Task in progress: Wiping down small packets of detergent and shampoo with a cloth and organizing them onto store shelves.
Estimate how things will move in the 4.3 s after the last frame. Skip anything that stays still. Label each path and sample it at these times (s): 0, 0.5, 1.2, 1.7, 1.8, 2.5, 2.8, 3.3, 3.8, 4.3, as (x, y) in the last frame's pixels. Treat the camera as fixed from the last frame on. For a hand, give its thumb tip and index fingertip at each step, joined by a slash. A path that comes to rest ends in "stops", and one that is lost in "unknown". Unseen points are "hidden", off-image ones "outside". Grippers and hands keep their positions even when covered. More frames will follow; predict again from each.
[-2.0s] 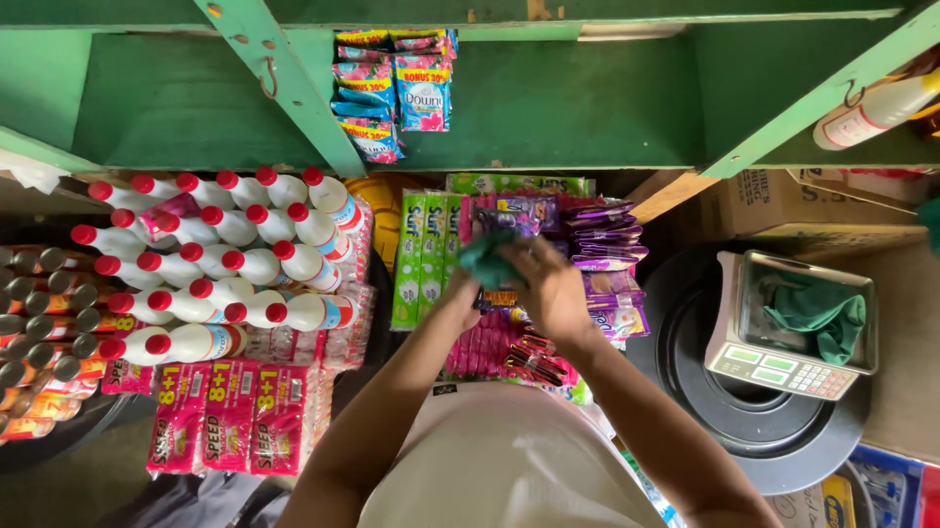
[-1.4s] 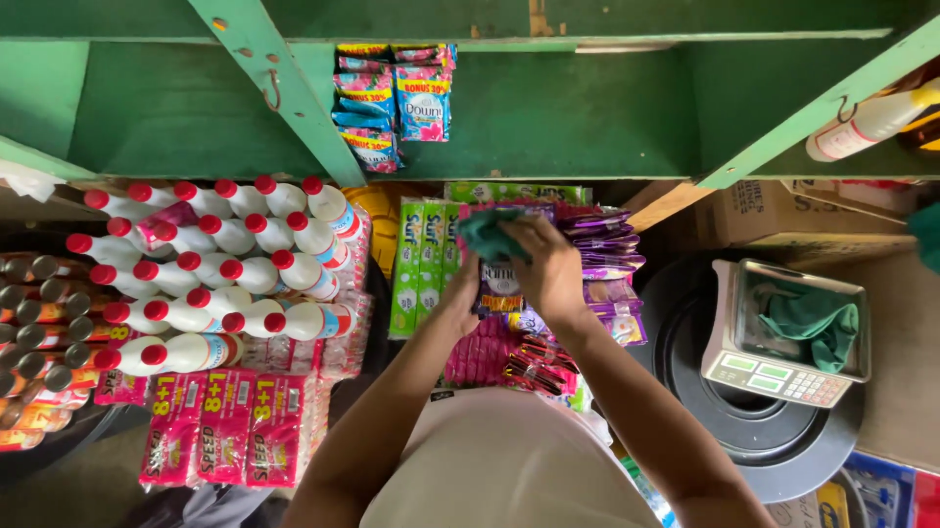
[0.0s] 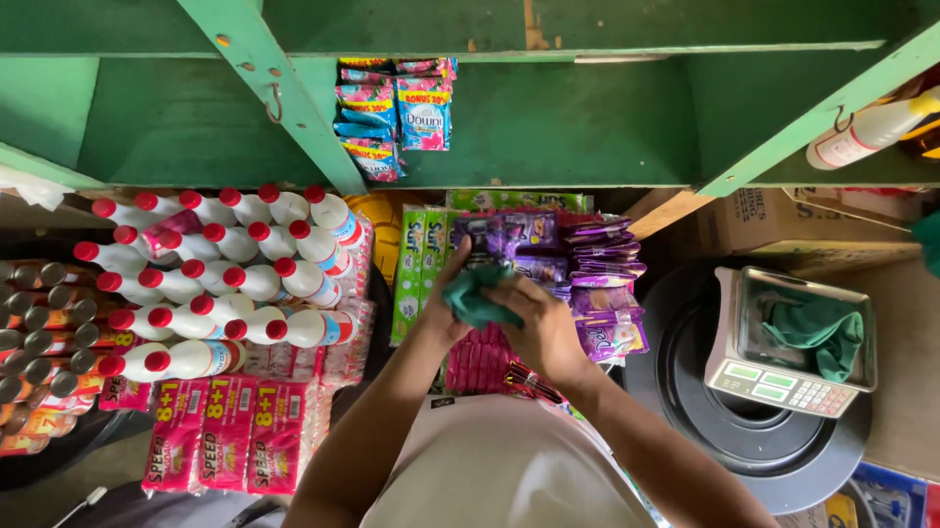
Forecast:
teal wiping cloth: (479, 296) (472, 313) (485, 299) (492, 298) (521, 256) (527, 251) (513, 262) (495, 296) (492, 305) (578, 282)
bundle of dark purple Downy sachets: (489, 267) (503, 270) (508, 284) (510, 273) (516, 304) (512, 302) (507, 294) (510, 259) (507, 263) (490, 283)
left hand: (462, 243)/(499, 261) (478, 249)/(514, 261) (490, 260)/(518, 267) (486, 257)/(511, 277) (496, 264)/(519, 274) (499, 262)/(526, 267) (485, 255)/(513, 258) (480, 258)/(514, 266) (475, 255)/(519, 270) (474, 257)/(503, 262)
right hand: (508, 312)/(491, 286) (508, 325)/(493, 303) (514, 326)/(491, 296) (520, 320)/(501, 290) (537, 284)/(527, 257) (549, 276)/(549, 247) (534, 299)/(518, 268) (513, 323)/(502, 292) (519, 322)/(505, 291) (583, 270)/(576, 263)

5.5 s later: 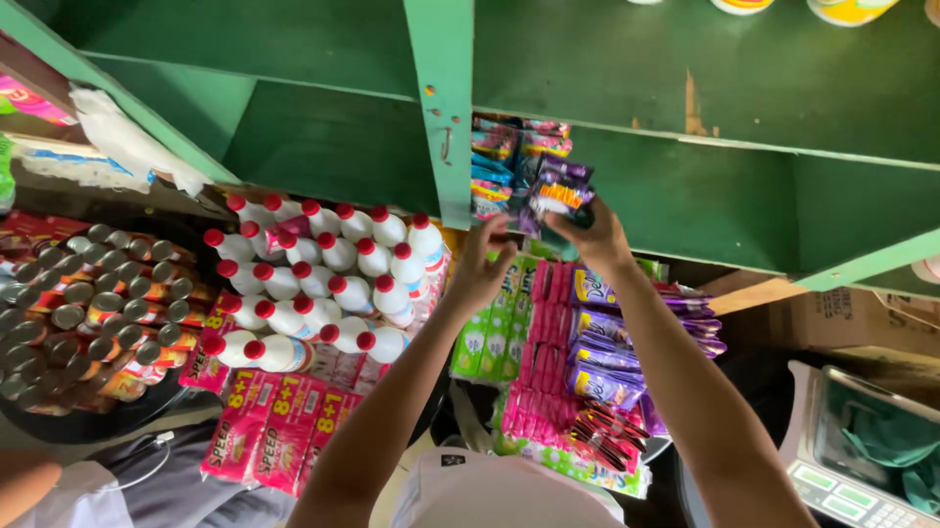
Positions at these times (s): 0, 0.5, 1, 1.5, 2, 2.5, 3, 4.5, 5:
teal wiping cloth: (560, 232) (543, 213) (568, 266) (649, 387) (663, 389) (650, 378) (658, 362) (560, 358) (571, 356)
bundle of dark purple Downy sachets: (560, 192) (526, 171) (525, 197) stops
bundle of red Downy sachets: (607, 430) (607, 430) (607, 430) (607, 430) (617, 424) (611, 426) (587, 367) (581, 321) (580, 315)
left hand: (513, 247)/(503, 218) (517, 213)/(493, 173) (516, 254)/(505, 215) (577, 414)/(574, 397) (608, 454)/(619, 406) (586, 447)/(602, 404) (567, 364)/(579, 351) (547, 307)/(560, 299) (540, 303)/(561, 306)
right hand: (546, 221)/(557, 205) (518, 198)/(540, 195) (566, 241)/(583, 235) (662, 375)/(648, 371) (679, 394)/(671, 384) (674, 371)/(649, 368) (672, 349)/(655, 346) (567, 369)/(578, 357) (573, 363)/(579, 349)

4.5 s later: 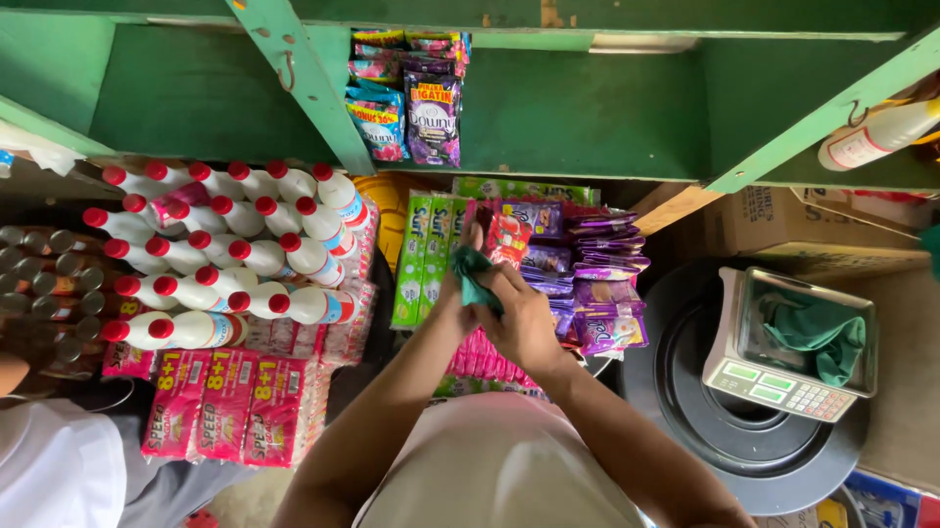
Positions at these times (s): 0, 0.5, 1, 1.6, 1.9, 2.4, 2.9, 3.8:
teal wiping cloth: (474, 277) (480, 272) (500, 260) (500, 270) (537, 242) (529, 241) (513, 246) (486, 282)
bundle of red Downy sachets: (505, 243) (498, 235) (497, 241) (488, 250) (494, 270) (494, 278) (480, 278) (473, 283)
left hand: (471, 234)/(486, 226) (458, 229)/(483, 231) (475, 235)/(489, 218) (466, 241)/(485, 234) (475, 256)/(495, 245) (471, 253)/(506, 256) (467, 254)/(500, 257) (463, 255)/(503, 252)
right hand: (482, 287)/(491, 274) (483, 279)/(486, 264) (499, 269)/(505, 261) (499, 278)/(517, 279) (526, 244)/(533, 244) (513, 245)/(525, 244) (508, 258)/(515, 245) (492, 296)/(499, 277)

